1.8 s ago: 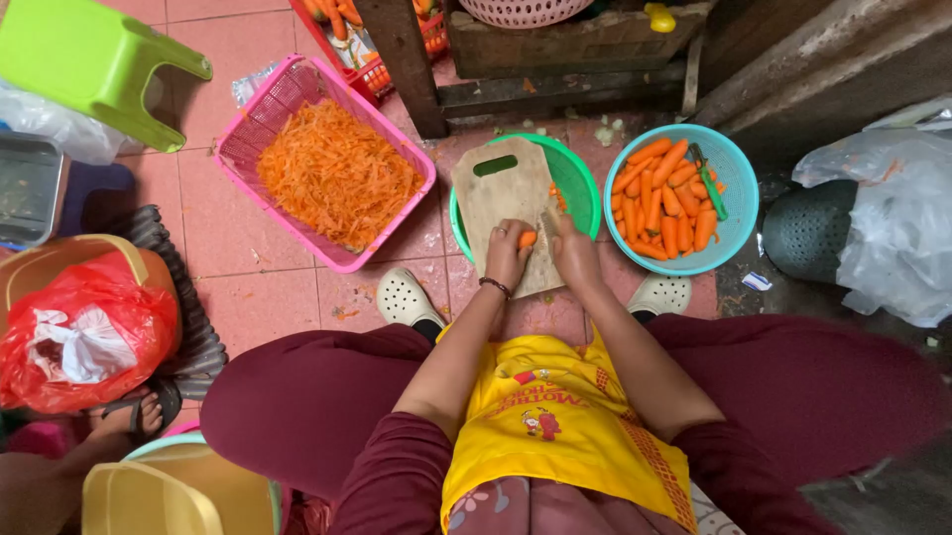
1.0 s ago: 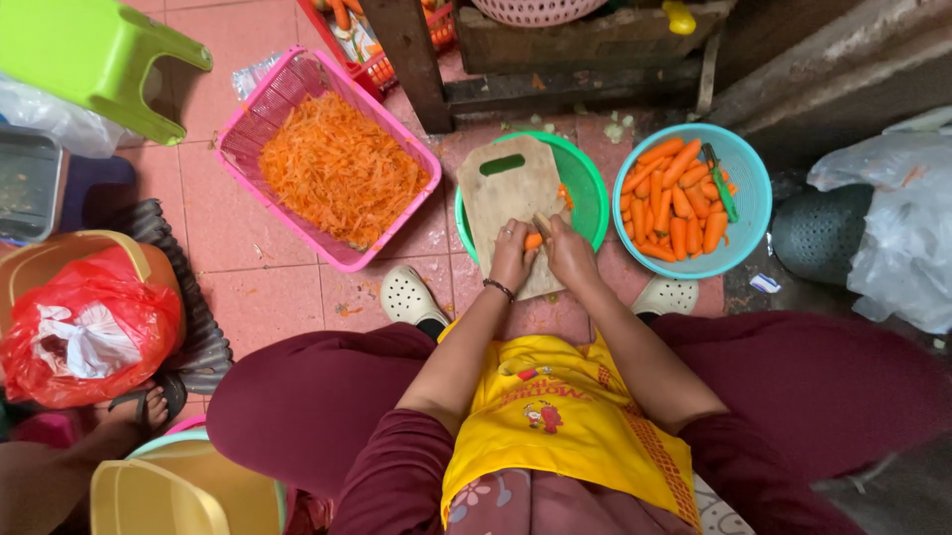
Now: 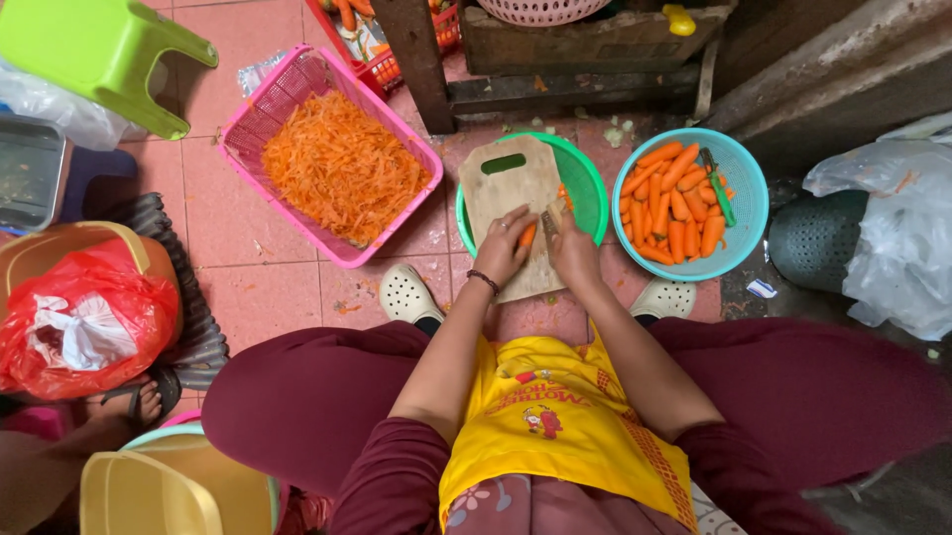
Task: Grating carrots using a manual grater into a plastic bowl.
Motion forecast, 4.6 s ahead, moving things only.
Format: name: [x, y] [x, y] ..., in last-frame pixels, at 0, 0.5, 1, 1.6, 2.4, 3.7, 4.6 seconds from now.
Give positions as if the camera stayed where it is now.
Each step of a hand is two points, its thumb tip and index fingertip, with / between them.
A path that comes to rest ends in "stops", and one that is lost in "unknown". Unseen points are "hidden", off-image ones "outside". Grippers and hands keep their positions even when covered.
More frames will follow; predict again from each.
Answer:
crinkle cutter with wooden handle: [552, 221] [553, 217] [531, 224] [540, 219] [532, 226] [534, 233] [580, 217]
peeled carrot: [527, 235] [527, 238] [524, 235] [527, 231] [526, 236] [531, 254] [556, 251]
left hand: [525, 246]/[535, 218] [530, 245]/[517, 232] [535, 241]/[518, 231] [537, 244]/[526, 225] [530, 240]/[523, 236] [526, 255]/[521, 249] [548, 261]/[546, 244]
right hand: [556, 238]/[561, 218] [559, 233]/[564, 216] [543, 238]/[541, 230] [546, 236]/[550, 228] [544, 247]/[542, 232] [542, 249]/[549, 237] [585, 231]/[596, 226]

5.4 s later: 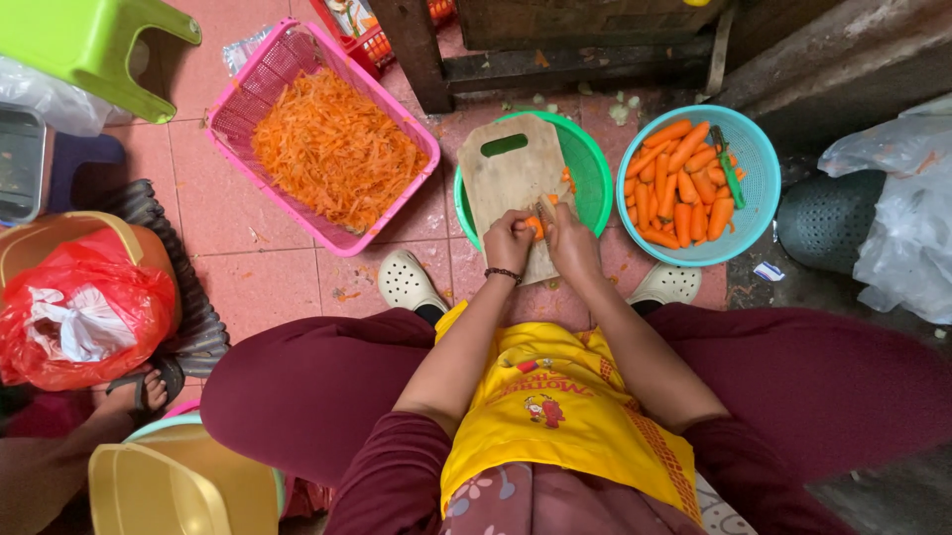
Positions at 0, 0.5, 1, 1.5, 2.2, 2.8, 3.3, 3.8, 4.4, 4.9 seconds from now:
crinkle cutter with wooden handle: [546, 213] [545, 208] [536, 214] [540, 210] [525, 209] [531, 214] [547, 211] [546, 223] [539, 214] [537, 209]
right hand: [552, 230]/[555, 215] [553, 228]/[555, 215] [544, 238]/[542, 214] [548, 227]/[552, 217] [543, 225]/[536, 212] [544, 229]/[542, 218] [555, 224]/[560, 215] [556, 238]/[558, 230] [555, 232]/[551, 220] [551, 228]/[549, 217]

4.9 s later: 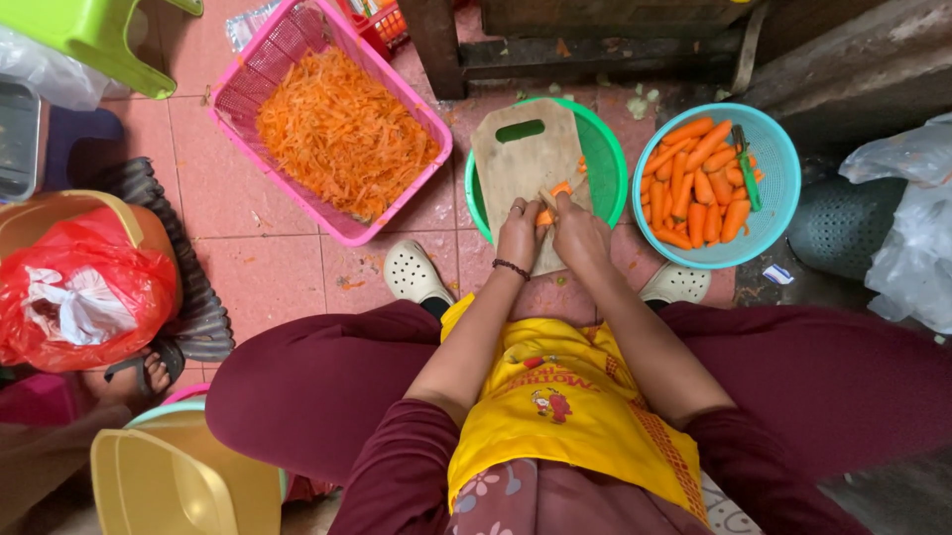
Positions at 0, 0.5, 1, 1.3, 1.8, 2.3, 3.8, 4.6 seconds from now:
crinkle cutter with wooden handle: [549, 201] [546, 205] [545, 209] [559, 204] [612, 189] [567, 201] [545, 204] [558, 203]
peeled carrot: [544, 217] [543, 220] [542, 220] [539, 215] [562, 190] [537, 214] [541, 221] [546, 215]
left hand: [548, 229]/[542, 210] [546, 228]/[540, 213] [542, 225]/[536, 219] [541, 222]/[535, 210] [568, 218]/[570, 213] [537, 219]/[538, 198] [532, 213]/[529, 215] [545, 224]/[542, 211]
right hand: [563, 220]/[561, 209] [562, 226]/[559, 210] [557, 229]/[555, 216] [568, 221]/[573, 208] [612, 205]/[626, 193] [576, 214]/[579, 192] [556, 222]/[555, 202] [568, 223]/[569, 204]

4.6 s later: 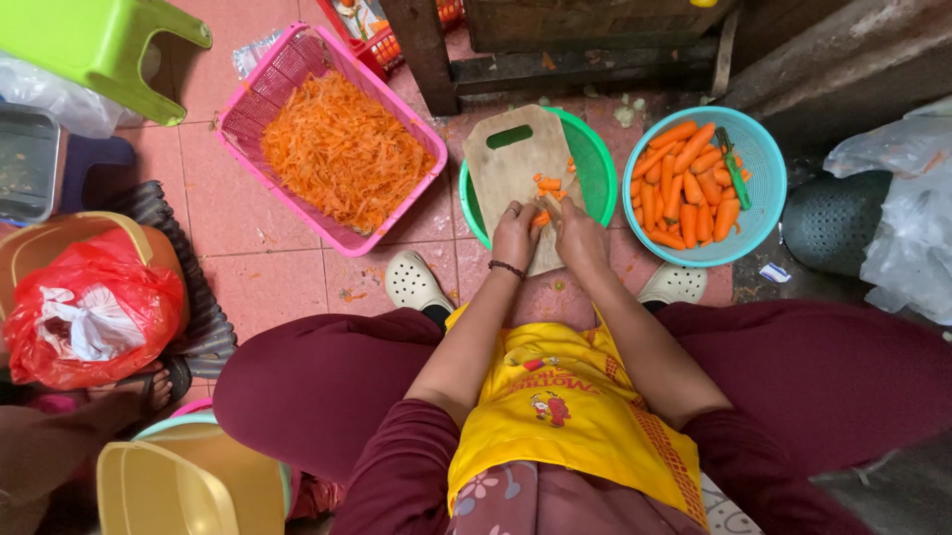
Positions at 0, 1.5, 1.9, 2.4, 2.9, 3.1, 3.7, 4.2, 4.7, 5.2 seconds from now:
crinkle cutter with wooden handle: [552, 207] [569, 213] [538, 222] [543, 197] [538, 202] [539, 203] [547, 201] [555, 206] [542, 204] [537, 208]
peeled carrot: [541, 218] [556, 195] [539, 170] [534, 215] [534, 217] [533, 218] [534, 217] [533, 217] [537, 219] hidden
left hand: [541, 228]/[537, 215] [556, 193]/[561, 185] [533, 167]/[540, 157] [530, 216]/[528, 208] [528, 215]/[523, 208] [525, 217]/[523, 210] [522, 215]/[522, 209] [532, 224]/[528, 212] [539, 224]/[535, 217] [534, 219]/[531, 220]
right hand: [562, 225]/[563, 207] [579, 226]/[576, 217] [541, 237]/[536, 231] [553, 215]/[554, 201] [548, 219]/[545, 206] [549, 221]/[549, 208] [559, 217]/[560, 200] [567, 220]/[566, 206] [552, 223]/[550, 207] [548, 226]/[544, 204]

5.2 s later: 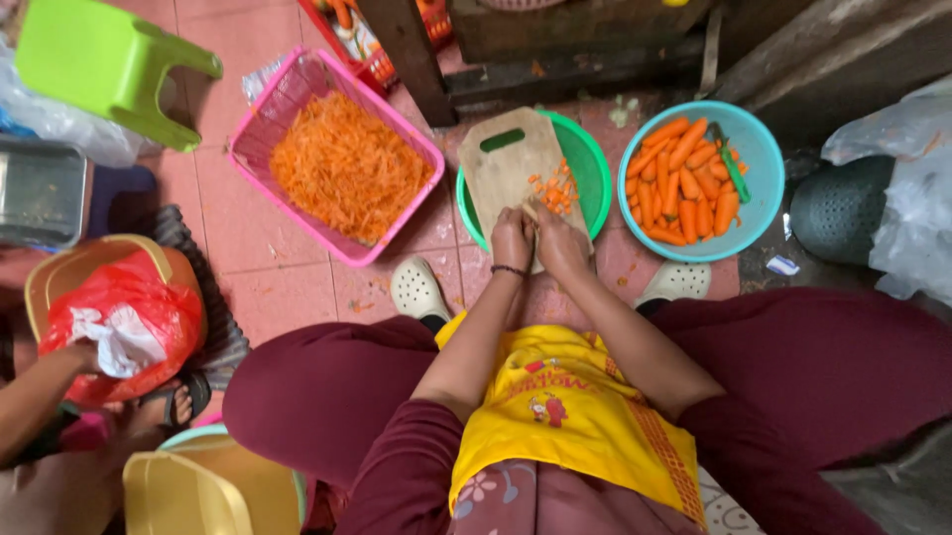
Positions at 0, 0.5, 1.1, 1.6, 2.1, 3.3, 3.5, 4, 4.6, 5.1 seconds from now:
wooden cutting board: [522, 190] [499, 200] [501, 199] [500, 206] [509, 207] [555, 210] [555, 210] [566, 213] [513, 194] [502, 192]
crinkle cutter with wooden handle: [531, 213] [530, 209] [573, 195] [556, 204] [541, 186] [588, 211] [588, 210] [622, 195] [560, 199] [527, 188]
short carrot piece: hidden hidden hidden hidden hidden hidden hidden [519, 161] [525, 197] [520, 197]
left hand: [530, 224]/[527, 225] [496, 219]/[489, 208] [548, 200]/[554, 172] [474, 201]/[459, 187] [486, 208]/[471, 195] [525, 159]/[526, 149] [520, 162]/[522, 156] [508, 152]/[508, 149] [525, 198]/[524, 189] [524, 202]/[518, 195]
right hand: [543, 230]/[538, 209] [539, 224]/[546, 204] [575, 198]/[582, 187] [560, 204]/[556, 205] [544, 187]/[547, 174] [588, 209]/[603, 199] [590, 209]/[605, 199] [618, 197]/[632, 176] [569, 201]/[576, 189] [538, 201]/[537, 186]

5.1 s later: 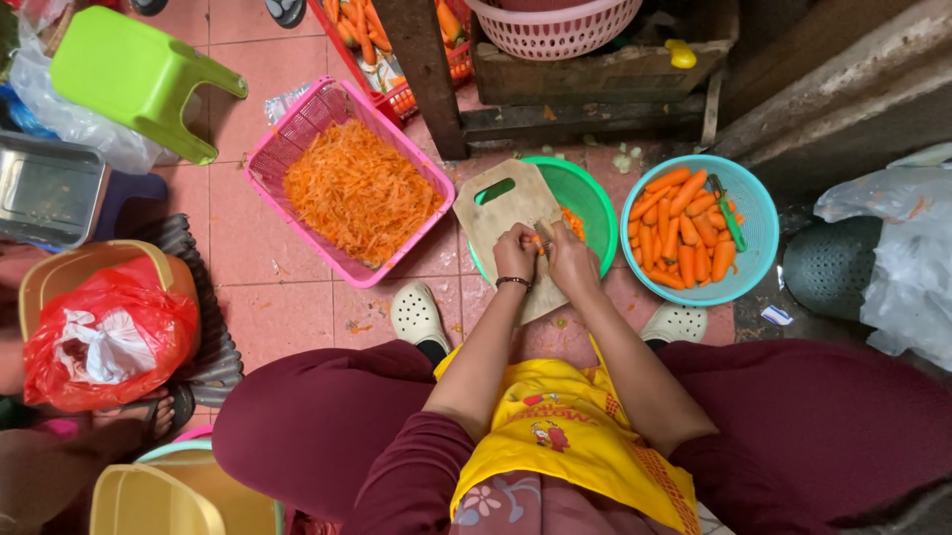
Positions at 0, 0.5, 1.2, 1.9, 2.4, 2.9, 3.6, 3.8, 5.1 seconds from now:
crinkle cutter with wooden handle: [544, 233] [545, 233] [539, 232] [539, 235] [541, 236] [562, 241] [543, 240] [538, 241] [551, 237]
right hand: [554, 247]/[554, 232] [554, 247]/[554, 233] [551, 249]/[546, 237] [554, 249]/[549, 236] [552, 250]/[552, 232] [570, 252]/[574, 238] [554, 255]/[554, 243] [549, 258]/[548, 246] [559, 252]/[560, 237]

